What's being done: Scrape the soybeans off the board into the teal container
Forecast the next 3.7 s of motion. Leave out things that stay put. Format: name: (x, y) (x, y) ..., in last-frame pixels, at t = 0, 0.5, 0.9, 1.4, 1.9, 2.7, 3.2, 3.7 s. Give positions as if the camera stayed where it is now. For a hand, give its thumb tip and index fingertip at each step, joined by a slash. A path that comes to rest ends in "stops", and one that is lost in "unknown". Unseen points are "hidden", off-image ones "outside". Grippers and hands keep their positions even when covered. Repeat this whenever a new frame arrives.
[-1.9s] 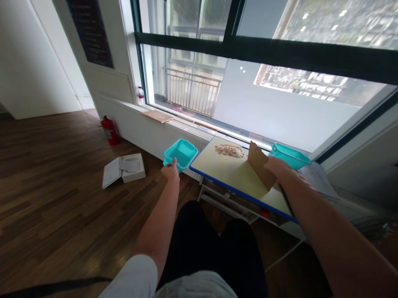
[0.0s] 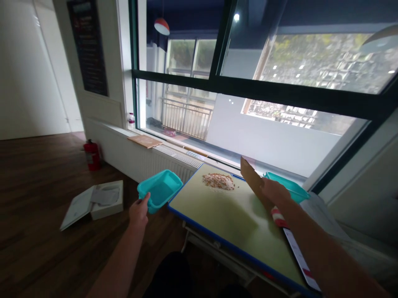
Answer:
teal plastic container: (160, 190) (164, 194) (165, 195) (171, 188) (170, 191) (164, 197) (162, 201) (159, 209)
brown cardboard sheet: (254, 180) (215, 163) (210, 168) (211, 171) (212, 174) (210, 180) (209, 184) (210, 186)
left hand: (151, 193)/(147, 199) (154, 194)/(152, 198) (157, 197)/(156, 201) (164, 189)/(162, 193) (162, 191)/(161, 195) (157, 198)/(155, 200) (154, 200)/(153, 203) (154, 209)/(152, 213)
right hand: (258, 185)/(256, 183) (225, 166)/(222, 164) (222, 169)/(218, 167) (227, 171)/(220, 168) (228, 173)/(221, 171) (229, 178)/(222, 176) (231, 181)/(222, 178) (231, 183)/(222, 180)

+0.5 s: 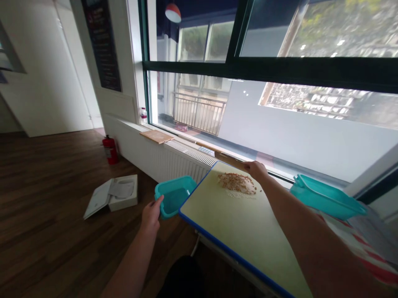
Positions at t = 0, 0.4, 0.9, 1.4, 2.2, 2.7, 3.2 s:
teal plastic container: (175, 195) (177, 197) (184, 189) (182, 193) (175, 200) (173, 204) (170, 213)
brown cardboard sheet: (234, 161) (227, 167) (228, 170) (229, 174) (228, 182) (227, 186) (227, 189)
left hand: (165, 196)/(163, 200) (168, 198)/(166, 202) (176, 190)/(174, 194) (174, 192)/(172, 195) (168, 200)/(166, 202) (164, 203)/(163, 206) (164, 213)/(163, 217)
right hand: (246, 166)/(242, 164) (241, 169)/(236, 166) (248, 172)/(239, 168) (249, 175)/(241, 171) (251, 181)/(241, 177) (254, 185)/(242, 180) (255, 188)/(242, 182)

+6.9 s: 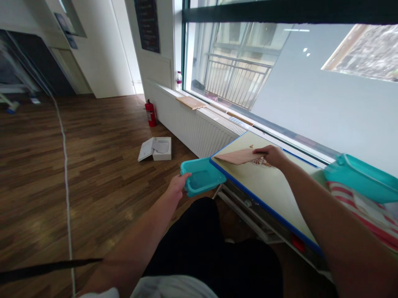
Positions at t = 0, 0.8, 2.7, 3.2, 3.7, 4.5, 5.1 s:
teal plastic container: (208, 171) (219, 189) (206, 212) (205, 210) (205, 208) (201, 199) (219, 195)

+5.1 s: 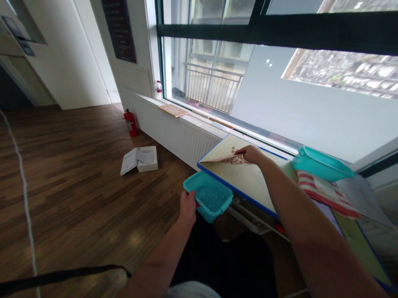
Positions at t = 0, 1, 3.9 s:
teal plastic container: (209, 196) (223, 198) (257, 225)
brown cardboard sheet: (223, 158) (227, 164) (249, 205)
left hand: (194, 191)/(193, 193) (211, 189)/(209, 192) (244, 210)/(239, 204)
right hand: (245, 157)/(235, 154) (249, 162)/(239, 159) (290, 202)/(270, 195)

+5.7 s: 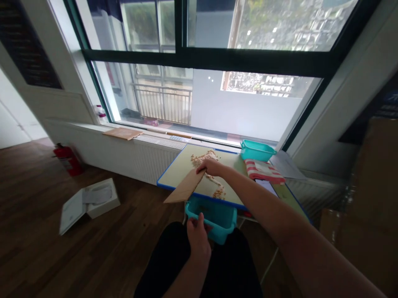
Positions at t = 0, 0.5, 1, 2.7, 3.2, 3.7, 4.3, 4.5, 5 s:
teal plastic container: (211, 218) (218, 225) (224, 226) (242, 228) (239, 225) (235, 223) (229, 222) (227, 222) (219, 219)
brown cardboard sheet: (185, 187) (202, 193) (212, 197) (241, 185) (265, 177) (249, 181) (238, 184) (236, 183) (227, 184)
left hand: (201, 213)/(199, 217) (206, 214)/(203, 222) (209, 216)/(205, 224) (231, 221)/(229, 225) (229, 221)/(226, 224) (227, 221)/(224, 226) (221, 218)/(218, 224) (219, 217)/(216, 223) (211, 213)/(209, 219)
right hand: (207, 170)/(197, 172) (223, 177)/(212, 179) (234, 180)/(223, 182) (276, 183)/(260, 179) (286, 193)/(282, 177) (260, 190)/(256, 180) (251, 200)/(247, 191) (249, 200)/(244, 191) (237, 198)/(235, 190)

